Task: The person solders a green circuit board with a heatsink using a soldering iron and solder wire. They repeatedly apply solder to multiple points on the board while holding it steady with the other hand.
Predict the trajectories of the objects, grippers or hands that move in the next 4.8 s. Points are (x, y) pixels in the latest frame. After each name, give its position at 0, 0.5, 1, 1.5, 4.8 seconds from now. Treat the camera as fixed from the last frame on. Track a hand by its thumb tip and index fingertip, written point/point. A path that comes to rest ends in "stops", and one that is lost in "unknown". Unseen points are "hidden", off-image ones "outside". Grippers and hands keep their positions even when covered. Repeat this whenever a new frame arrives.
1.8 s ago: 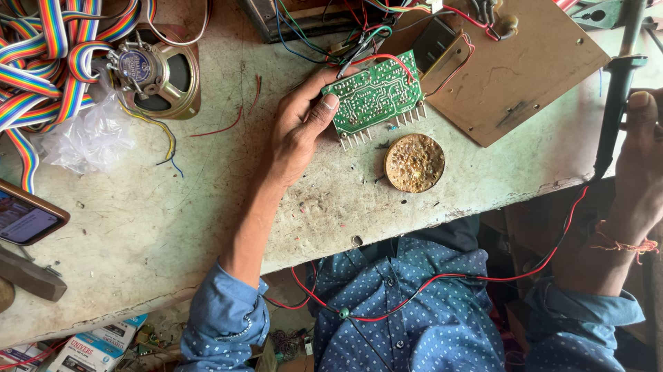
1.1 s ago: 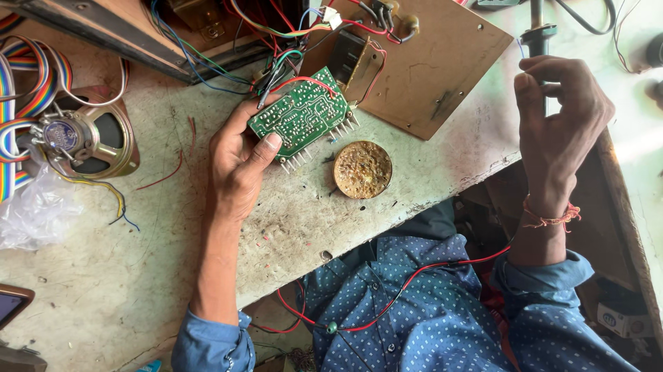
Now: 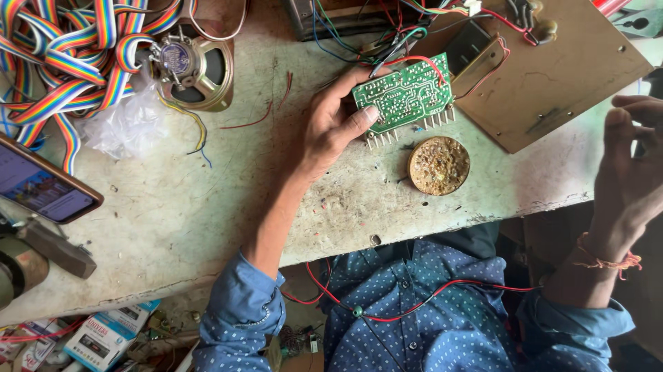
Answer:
green circuit board with heatsink: (404, 95) (413, 94) (415, 94) (387, 89) (376, 97)
round tin of flux: (438, 165) (438, 165) (438, 165) (438, 165) (422, 166)
rainbow ribbon cable bundle: (67, 57) (67, 57) (67, 57) (67, 57) (100, 48)
left hand: (376, 114)/(385, 74) (387, 109)/(396, 72) (385, 113)/(394, 74) (363, 123)/(368, 73) outside
right hand: (612, 118)/(610, 119) (615, 111)/(626, 108) (635, 117)/(642, 112) (461, 148)/(491, 127) (394, 202)/(419, 136)

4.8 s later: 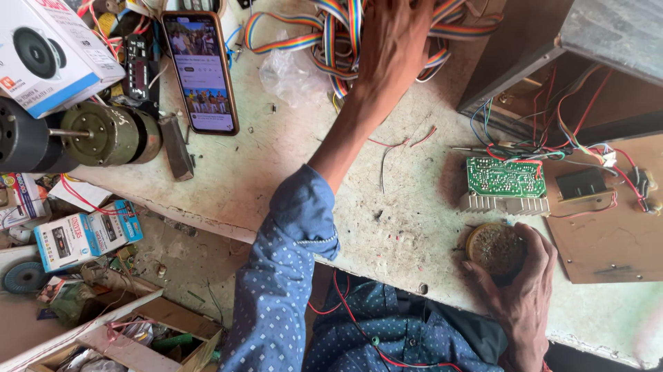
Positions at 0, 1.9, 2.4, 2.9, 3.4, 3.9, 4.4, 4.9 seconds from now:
round tin of flux: (495, 251) (491, 251) (493, 251) (489, 248) (457, 231) (425, 214) (404, 177) (394, 157)
small red and black blade tool: hidden hidden hidden hidden (513, 158) (533, 269) (558, 268) (562, 272)
rainbow ribbon cable bundle: (352, 36) (371, 47) stops
right hand: (466, 266)/(525, 227) (464, 266)/(523, 227) (465, 267)/(534, 230) (465, 272)/(531, 227) (413, 248)/(457, 200) (515, 255)/(510, 248) (548, 258)/(543, 254) (542, 264)/(536, 264)

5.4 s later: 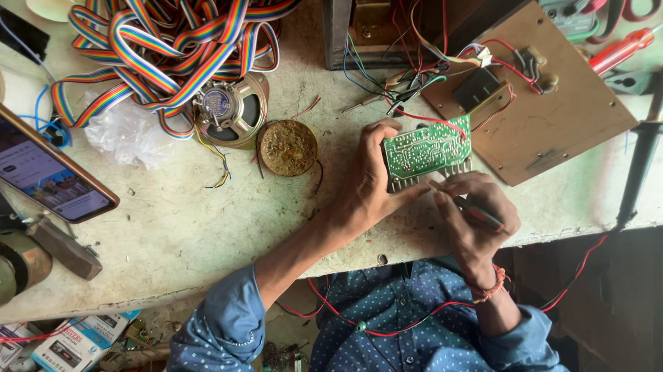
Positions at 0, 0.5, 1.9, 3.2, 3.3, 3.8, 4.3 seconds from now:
small red and black blade tool: (472, 209) (444, 205) (445, 197) (448, 198) (446, 197) (453, 201) (485, 194)
right hand: (439, 192)/(453, 190) (417, 181)/(429, 181) (420, 172)/(432, 173) (421, 176)/(433, 175) (422, 174)/(434, 175) (431, 175)/(441, 176) (463, 169)/(475, 174)

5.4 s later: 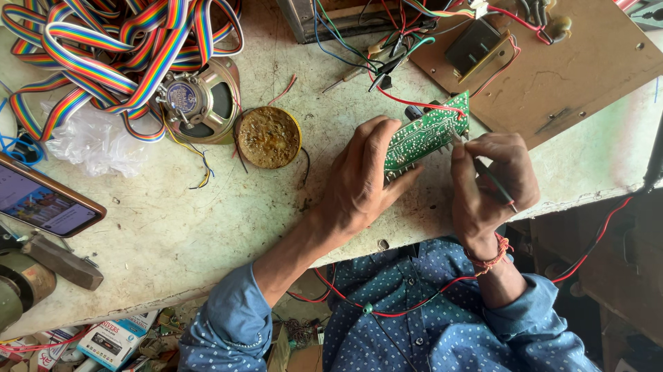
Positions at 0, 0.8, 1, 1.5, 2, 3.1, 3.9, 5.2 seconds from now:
green circuit board with heatsink: (426, 135) (426, 128) (426, 126) (422, 122) (426, 126) (422, 125) stops
small red and black blade tool: (489, 176) (503, 163) (503, 162) (501, 156) (507, 157) (502, 163) (470, 131) (470, 131)
left hand: (417, 167)/(394, 118) (413, 167)/(395, 103) (411, 167)/(395, 101) (410, 163)/(389, 95) (410, 163)/(396, 99) (412, 162)/(394, 94) (409, 162)/(392, 100) (409, 160)/(390, 98)
right hand: (460, 147)/(474, 150) (466, 144)/(479, 140) (465, 141)/(477, 138) (465, 140)/(475, 144) (468, 135)/(476, 142) (468, 134)/(477, 137) (436, 119)/(446, 116) (436, 119)/(443, 116)

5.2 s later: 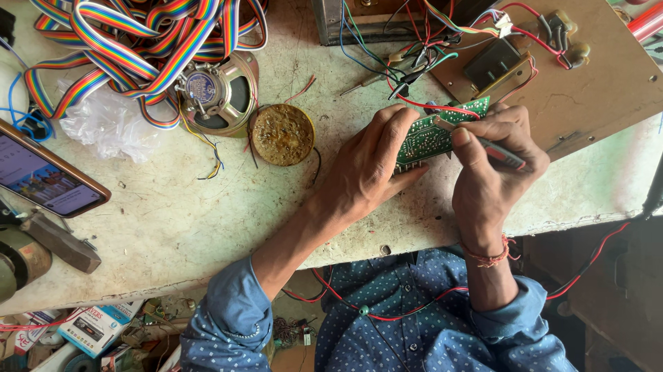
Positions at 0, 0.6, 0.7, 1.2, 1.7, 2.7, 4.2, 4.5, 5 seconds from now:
green circuit board with heatsink: (439, 133) (437, 134) (439, 134) (441, 135) (435, 131) (435, 136) (433, 134) (431, 127) (428, 123)
small red and black blade tool: (489, 147) (491, 145) (496, 145) (499, 147) (487, 149) (492, 152) (494, 153) (503, 176) (610, 160)
left hand: (423, 169)/(413, 107) (423, 169)/(412, 108) (423, 169)/(414, 109) (426, 171)/(416, 107) (433, 171)/(416, 103) (395, 123)/(416, 112) (388, 117)/(405, 115) (384, 114)/(389, 123) (381, 113)/(388, 124)
right hand: (456, 132)/(463, 130) (460, 131)/(468, 127) (463, 137)/(468, 132) (466, 129)/(470, 133) (454, 136)/(465, 132) (457, 132)/(462, 135) (468, 137)/(472, 131) (486, 149)/(497, 142) (577, 170)/(612, 160)

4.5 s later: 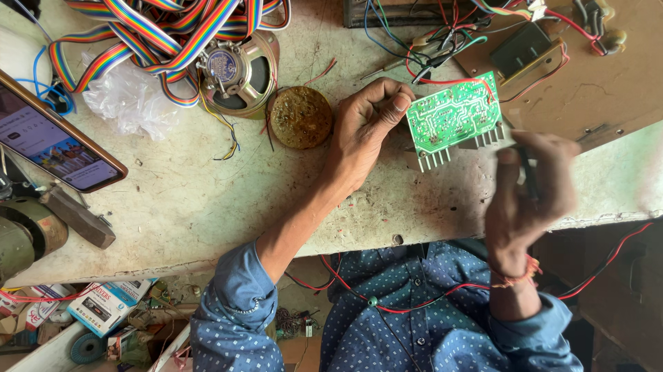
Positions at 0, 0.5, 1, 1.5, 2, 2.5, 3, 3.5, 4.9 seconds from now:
green circuit board with heatsink: (454, 115) (451, 110) (451, 110) (456, 112) (460, 112) (456, 112) (468, 115) stops
soldering iron: hidden hidden hidden hidden hidden hidden (648, 196) (520, 204) (510, 204)
small red and black blade tool: (526, 167) (637, 158) (620, 142) stops
left hand: (406, 99)/(410, 109) (403, 98)/(409, 110) (400, 96)/(409, 105) (407, 100)/(413, 95) (419, 109)/(422, 94) (417, 110)/(418, 95) (428, 133)/(425, 86) (433, 133)/(431, 96) (431, 130)/(429, 95)
right hand: (510, 138)/(522, 132) (601, 167)/(639, 158) (613, 178)/(644, 177) (619, 181)/(640, 182) (647, 190)/(649, 190) outside outside (541, 252)/(555, 227) (529, 247)/(533, 224)

